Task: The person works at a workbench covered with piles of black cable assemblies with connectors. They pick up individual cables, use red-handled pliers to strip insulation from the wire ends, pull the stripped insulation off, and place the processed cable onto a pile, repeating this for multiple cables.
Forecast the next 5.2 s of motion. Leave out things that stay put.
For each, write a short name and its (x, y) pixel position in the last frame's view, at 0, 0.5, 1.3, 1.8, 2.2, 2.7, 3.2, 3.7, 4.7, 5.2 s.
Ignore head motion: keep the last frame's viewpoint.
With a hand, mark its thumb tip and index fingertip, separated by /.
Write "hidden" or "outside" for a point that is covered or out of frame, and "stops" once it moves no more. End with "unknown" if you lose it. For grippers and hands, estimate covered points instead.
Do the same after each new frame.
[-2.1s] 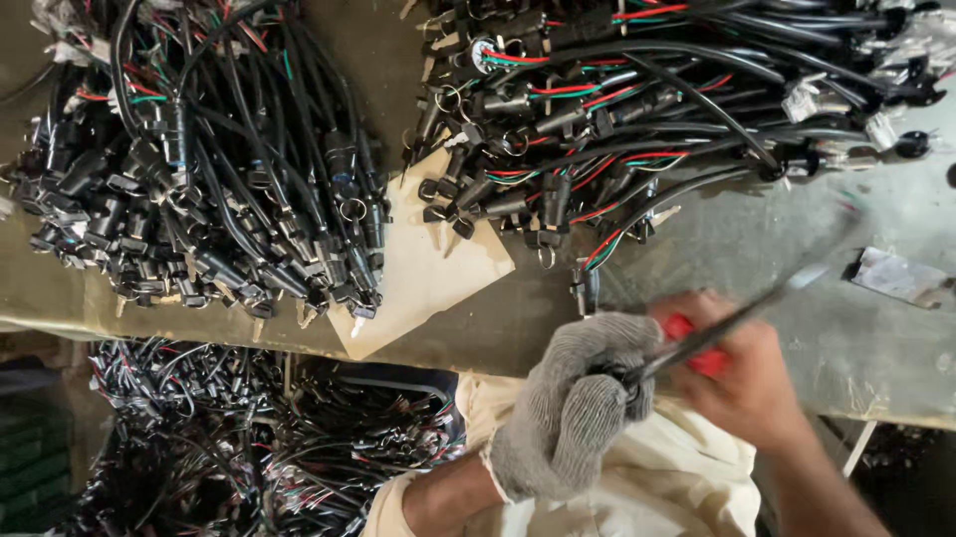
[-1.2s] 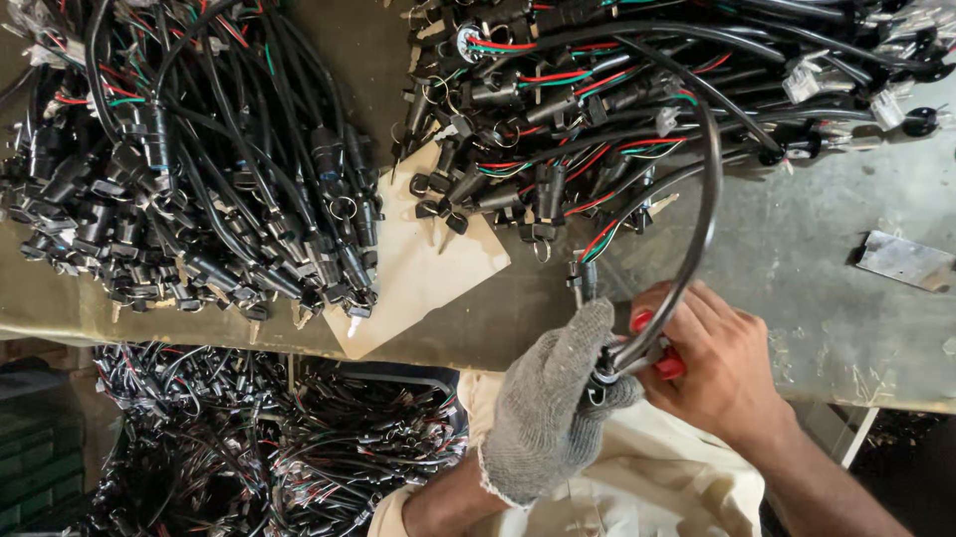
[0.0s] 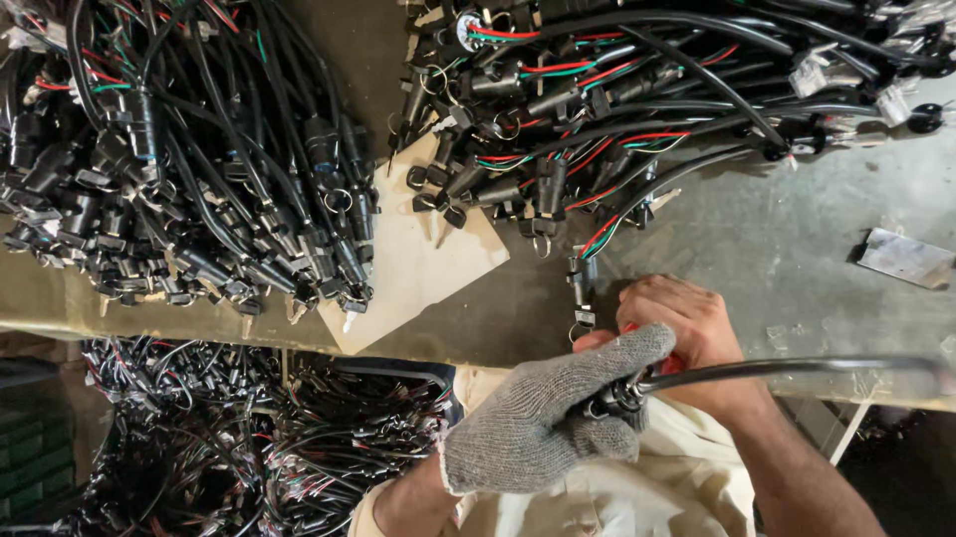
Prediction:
red-handled pliers: (660, 358) (704, 273) (727, 272) stops
black key-switch cable assembly: (754, 368) (373, 183) hidden hidden hidden hidden hidden hidden hidden hidden
black key-switch cable assembly: (645, 192) (645, 192) (665, 221) (815, 322) (622, 396) (666, 370) (736, 408) (549, 239) (542, 214) (514, 278)
left hand: (601, 433)/(623, 357) (392, 315)/(362, 290) (582, 297)/(583, 275) (608, 364)/(625, 344) (574, 350)/(605, 324) (642, 385)/(651, 350) (706, 422)/(679, 380) (588, 356)/(607, 326) (613, 353)/(604, 299) (607, 427)/(619, 368)
right hand: (605, 363)/(635, 329) (653, 297)/(710, 240) (669, 250)/(720, 213) (812, 357)/(708, 374) (596, 418)/(613, 411) (644, 418)/(636, 334) outside/(898, 379) (606, 341)/(587, 313) (634, 339)/(618, 305) (608, 398)/(589, 385)

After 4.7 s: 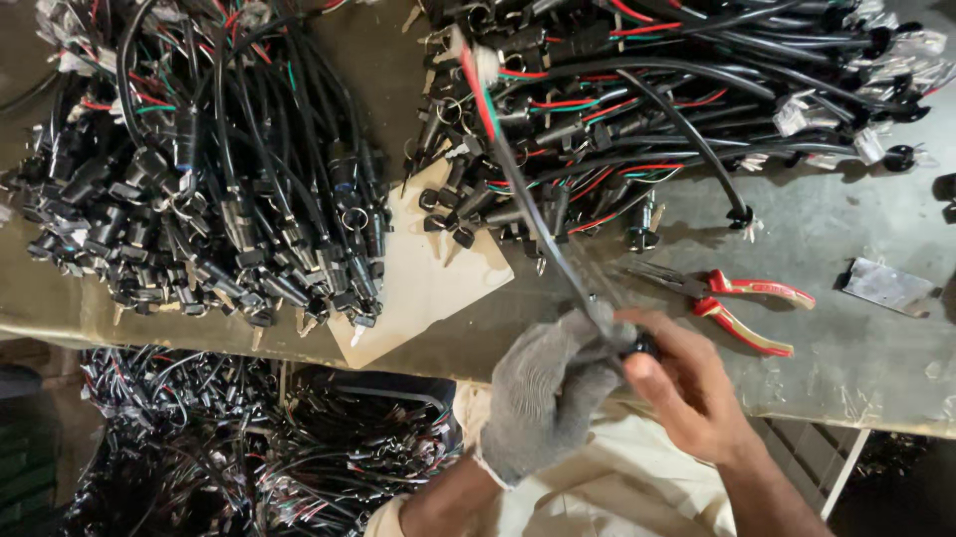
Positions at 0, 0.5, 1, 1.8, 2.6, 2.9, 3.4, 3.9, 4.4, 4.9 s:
red-handled pliers: (708, 294) (708, 294) (708, 294) (775, 344) (652, 370) (653, 369) (644, 379) (656, 383) (647, 302) (651, 294)
black key-switch cable assembly: (545, 239) (517, 298) (540, 259) (713, 257) (678, 260) (686, 250) (697, 248) (728, 386) (297, 186) hidden
black key-switch cable assembly: (639, 63) (639, 63) (639, 63) (639, 63) (639, 63) (639, 63) (639, 63) (639, 63) (639, 63) (650, 82)
left hand: (612, 372)/(603, 319) (605, 444)/(617, 386) (596, 409)/(611, 384) (608, 386)/(637, 354) (614, 404)/(594, 317) (583, 399)/(594, 323) (607, 394)/(600, 313) (590, 433)/(621, 343) (351, 310)/(316, 261) (478, 253)/(438, 184)
right hand: (632, 361)/(617, 328) (605, 419)/(587, 406) (606, 407)/(599, 361) (717, 350)/(704, 323) (625, 380)/(633, 336) (642, 373)/(663, 349) (620, 388)/(643, 360) (609, 386)/(628, 356) (599, 305)/(642, 240) (653, 115)/(625, 102)

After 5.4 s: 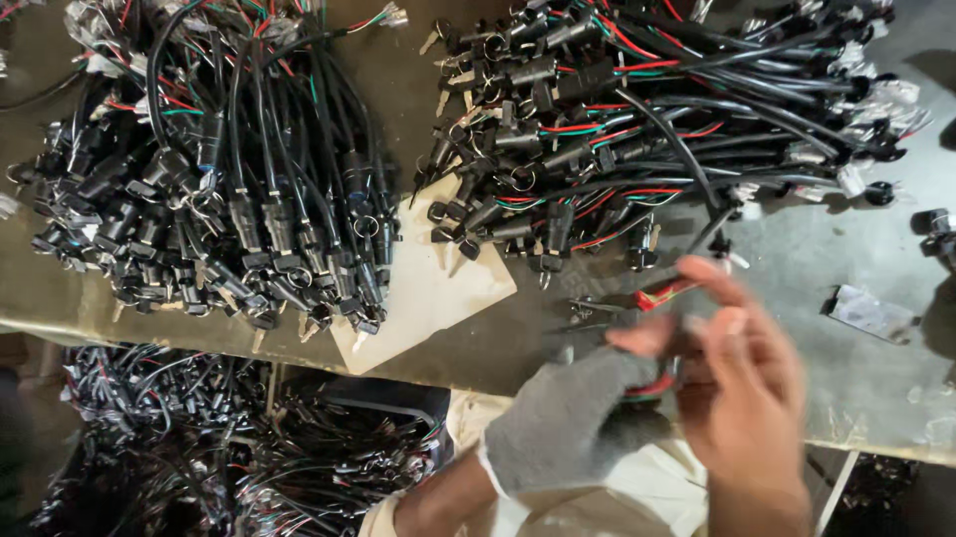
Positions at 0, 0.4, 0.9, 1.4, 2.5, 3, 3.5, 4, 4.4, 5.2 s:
black key-switch cable assembly: (680, 291) (634, 447) (521, 319) (726, 470) (489, 408) (480, 307) (485, 317) (474, 313) (478, 305) (479, 347)
left hand: (655, 424)/(644, 364) (639, 437)/(635, 388) (558, 355)/(601, 337) (692, 499)/(681, 466) (595, 397)/(575, 369) (586, 352)/(583, 324) (589, 363)/(570, 322) (587, 357)/(574, 312) (575, 358)/(554, 301) (595, 428)/(612, 392)
right hand: (694, 325)/(694, 289) (593, 469)/(608, 435) (610, 387)/(634, 356) outside/(930, 485) (611, 372)/(610, 333) (608, 372)/(612, 330) (599, 368)/(601, 329) (591, 366)/(590, 331) (579, 366)/(581, 332) (593, 412)/(589, 420)

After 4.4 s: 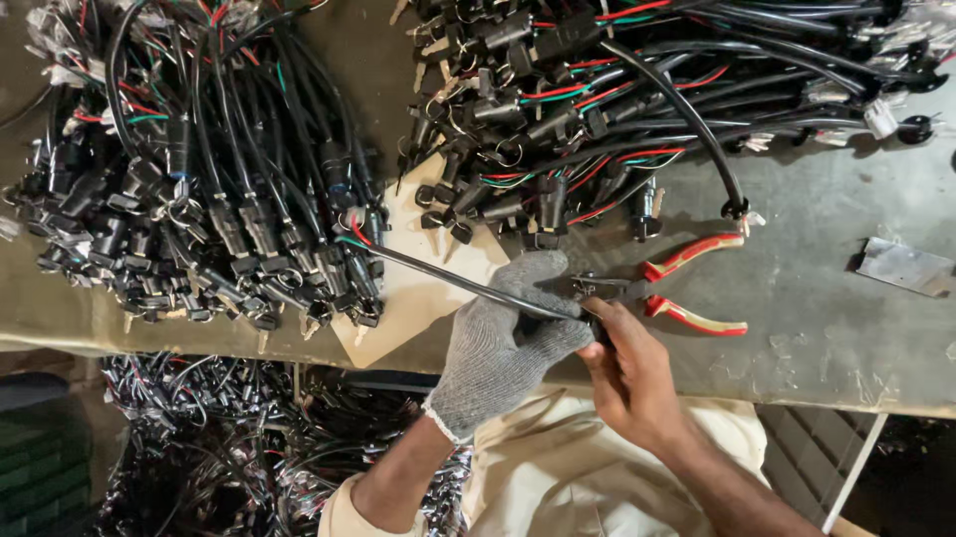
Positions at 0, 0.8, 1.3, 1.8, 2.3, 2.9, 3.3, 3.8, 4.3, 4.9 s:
red-handled pliers: (651, 289) (651, 289) (651, 289) (656, 287) (666, 333) (652, 342) (648, 353) (638, 348) (628, 337) (645, 287)
black key-switch cable assembly: (475, 286) (482, 329) (528, 223) (550, 189) (714, 247) (668, 208) (692, 204) (707, 206) (701, 235) (287, 118)
left hand: (580, 334)/(554, 276) (601, 407)/(618, 369) (594, 363)/(607, 342) (559, 340)/(568, 305) (594, 385)/(614, 322) (599, 405)/(591, 303) (586, 374)/(576, 307) (601, 388)/(580, 300) (585, 368)/(578, 300) (445, 263)/(400, 195)
right hand: (587, 341)/(587, 305) (606, 385)/(603, 392) (605, 363)/(586, 339) (641, 326)/(681, 263) (643, 353)/(639, 307) (635, 351)/(626, 312) (633, 363)/(652, 329) (623, 356)/(635, 329) (599, 348)/(620, 309) (702, 13)/outside

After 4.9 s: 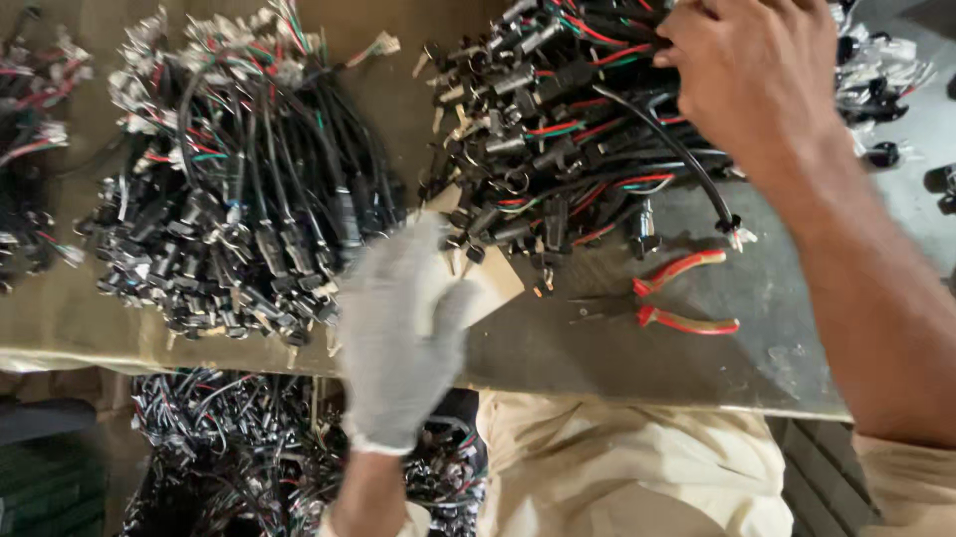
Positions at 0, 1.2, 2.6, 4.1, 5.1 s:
black key-switch cable assembly: (672, 37) (596, 475) (720, 342) (492, 318) (531, 228)
left hand: (461, 282)/(422, 222) (645, 381)/(661, 347) (626, 406)/(643, 434) (625, 387)/(617, 323) (575, 337)/(579, 290)
right hand: (681, 65)/(674, 41) (589, 509)/(591, 489) outside/(849, 263) (632, 377)/(608, 373) (594, 384)/(629, 314)

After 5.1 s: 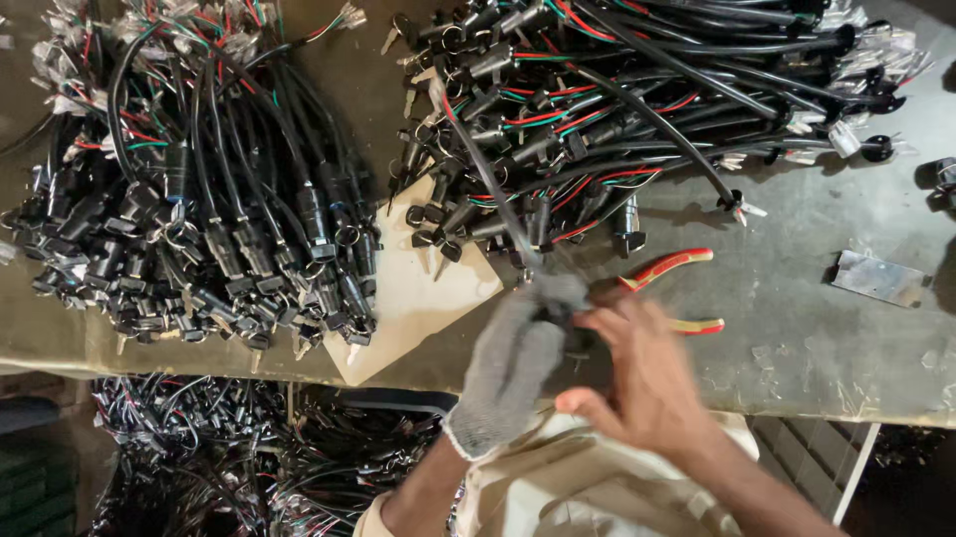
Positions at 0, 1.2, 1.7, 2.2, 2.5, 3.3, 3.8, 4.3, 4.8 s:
red-handled pliers: (639, 286) (631, 338) (635, 351) (628, 371) (637, 374) (624, 312) (630, 303) stops
black key-switch cable assembly: (511, 221) (631, 248) (635, 220) (657, 217) (664, 252) (555, 251) hidden hidden hidden
black key-switch cable assembly: hidden hidden hidden hidden hidden hidden (632, 24) (696, 28) (669, 184)
left hand: (557, 337)/(561, 287) (598, 415)/(566, 321) (587, 381)/(567, 316) (573, 386)/(575, 324) (605, 424)/(593, 336) (517, 364)/(476, 293) (440, 289)/(383, 227) (522, 299)/(510, 252) (630, 275)/(627, 168)
right hand: (576, 384)/(612, 310) (619, 353)/(618, 317) (612, 363)/(636, 332) (608, 393)/(623, 350) (596, 366)/(612, 338) (599, 336)/(625, 289) (625, 37)/(632, 14) (721, 48)/(709, 36) (702, 177)/(690, 170)

